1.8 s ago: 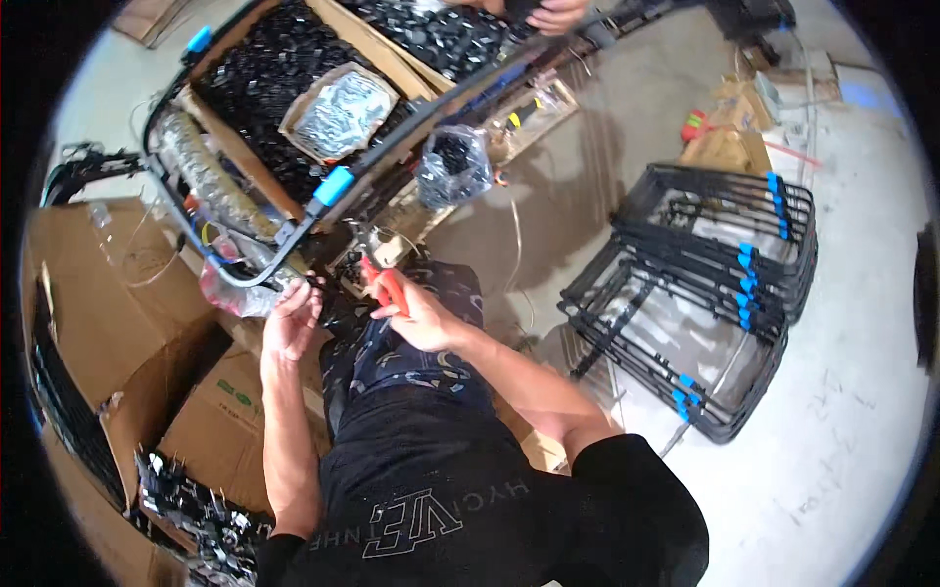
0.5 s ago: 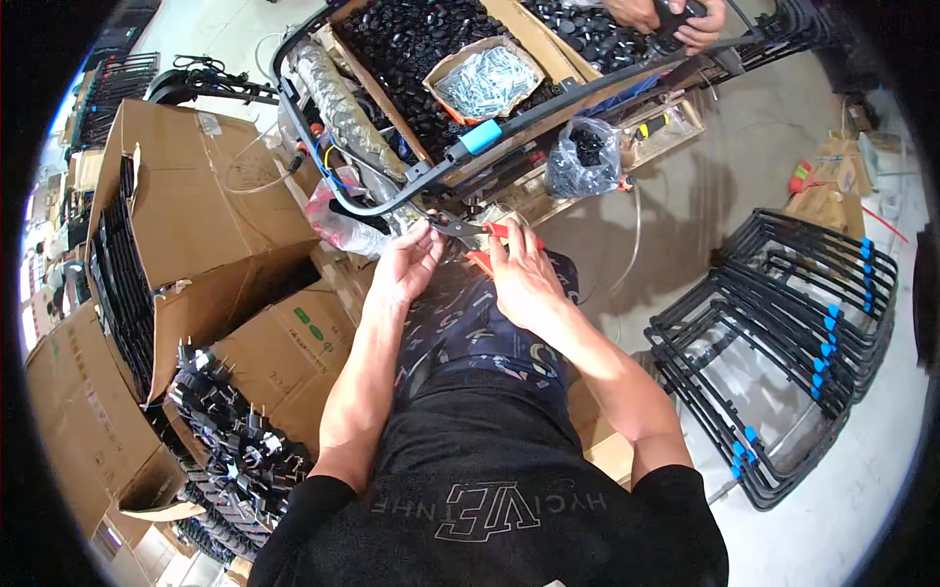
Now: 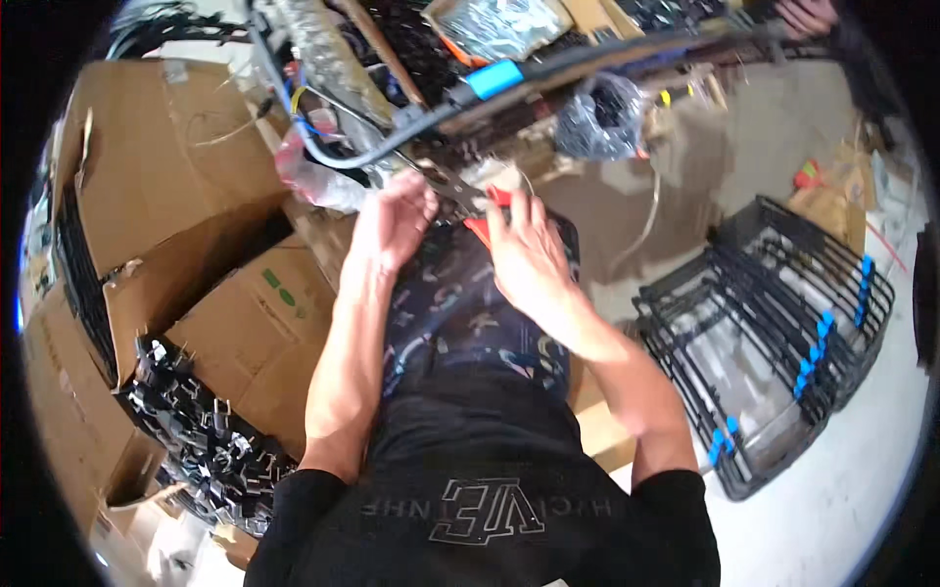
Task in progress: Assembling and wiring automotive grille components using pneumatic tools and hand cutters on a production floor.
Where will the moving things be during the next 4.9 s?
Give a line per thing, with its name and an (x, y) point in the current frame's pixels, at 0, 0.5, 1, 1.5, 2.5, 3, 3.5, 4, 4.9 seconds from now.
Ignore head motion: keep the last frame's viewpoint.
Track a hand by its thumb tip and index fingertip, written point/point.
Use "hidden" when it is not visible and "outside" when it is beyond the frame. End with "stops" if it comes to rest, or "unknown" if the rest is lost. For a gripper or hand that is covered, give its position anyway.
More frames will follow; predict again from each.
red-handled pliers: (476, 205) (478, 202) (472, 208) (467, 210) (423, 187) (470, 196) (467, 210) (475, 203) (474, 198)
black power cord: (419, 172) (423, 172) (427, 171) (421, 166) (390, 139) (420, 162) stops
left hand: (412, 177)/(423, 167) (412, 177)/(427, 168) (415, 171)/(429, 162) (418, 171)/(433, 164) (396, 158)/(386, 139) (421, 174)/(406, 163) (416, 186)/(403, 169) stops
right hand: (510, 243)/(502, 198) (513, 240)/(506, 194) (507, 255)/(497, 199) (494, 259)/(503, 187) (429, 235)/(457, 174) (499, 236)/(469, 207) (482, 241)/(459, 229) (497, 239)/(471, 219) (493, 234)/(482, 209)

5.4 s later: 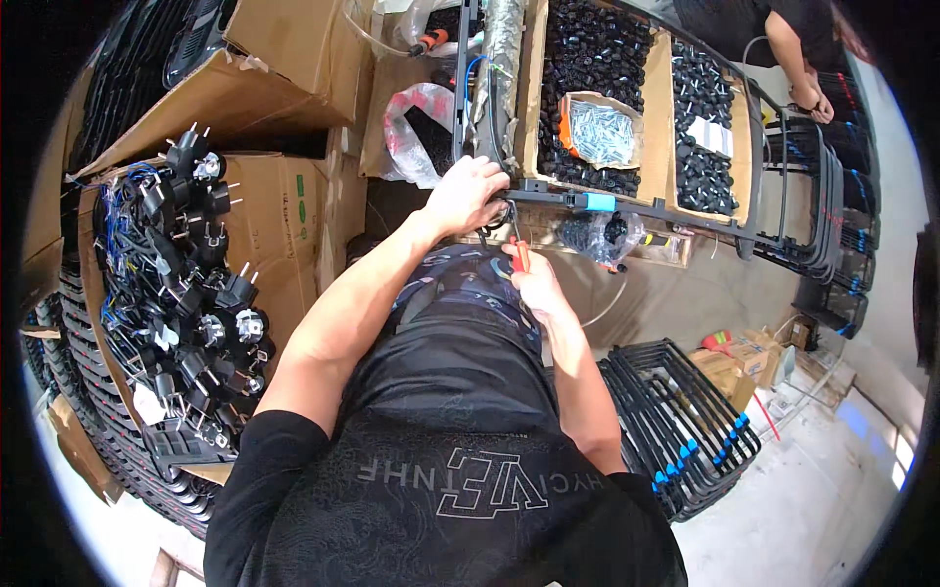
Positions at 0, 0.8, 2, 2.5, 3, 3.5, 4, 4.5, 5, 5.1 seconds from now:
right hand: (515, 277)/(507, 253) (508, 281)/(494, 260) (514, 272)/(506, 249) (521, 268)/(517, 256) (521, 273)/(510, 251) (518, 272)/(506, 245) (516, 273)/(504, 244) (521, 264)/(507, 246) stops

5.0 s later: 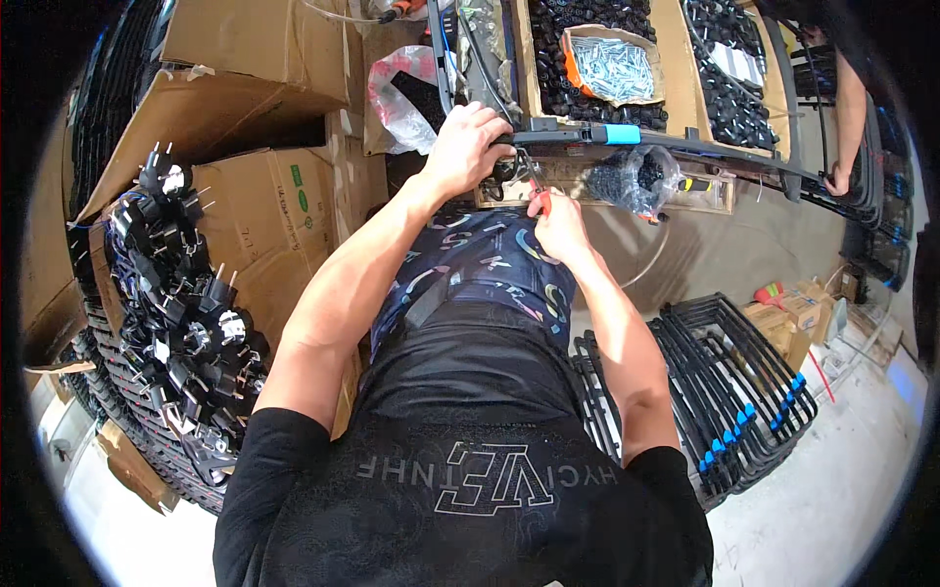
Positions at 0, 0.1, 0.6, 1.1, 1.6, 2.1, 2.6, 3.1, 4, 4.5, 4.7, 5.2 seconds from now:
red-handled pliers: (539, 188) (537, 185) (537, 185) (521, 201) (515, 184) (542, 185) (529, 189) (525, 184) (550, 191) stops
right hand: (550, 218)/(536, 213) (554, 217)/(541, 212) (551, 218)/(536, 208) (523, 237)/(504, 219) (520, 225)/(505, 205) (549, 220)/(550, 198) (510, 232)/(531, 199) (500, 216)/(522, 197) (551, 231)/(551, 214) (563, 228)/(540, 201) stops

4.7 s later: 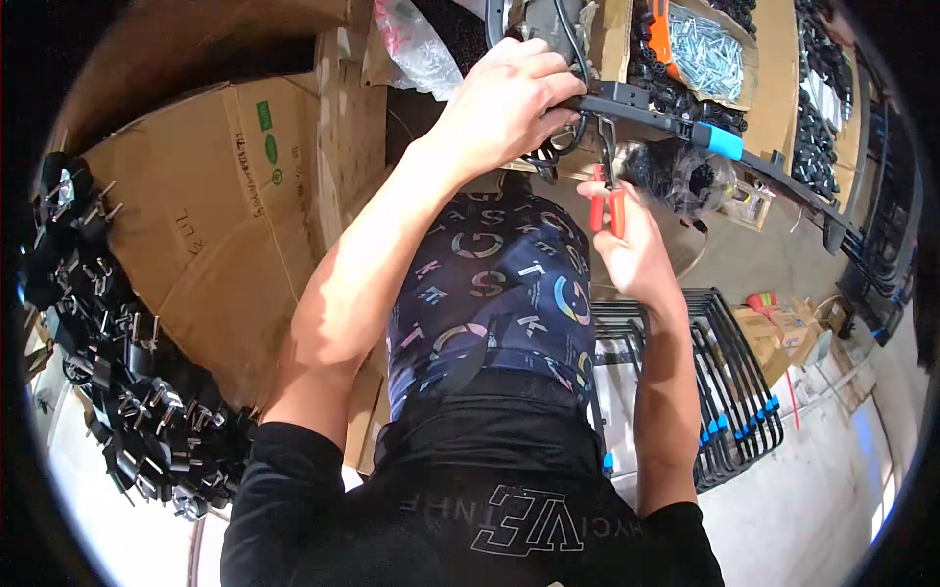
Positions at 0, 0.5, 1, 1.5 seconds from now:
right hand: (614, 236)/(588, 190) (608, 232)/(580, 191) (610, 224)/(587, 195) (615, 241)/(597, 214)

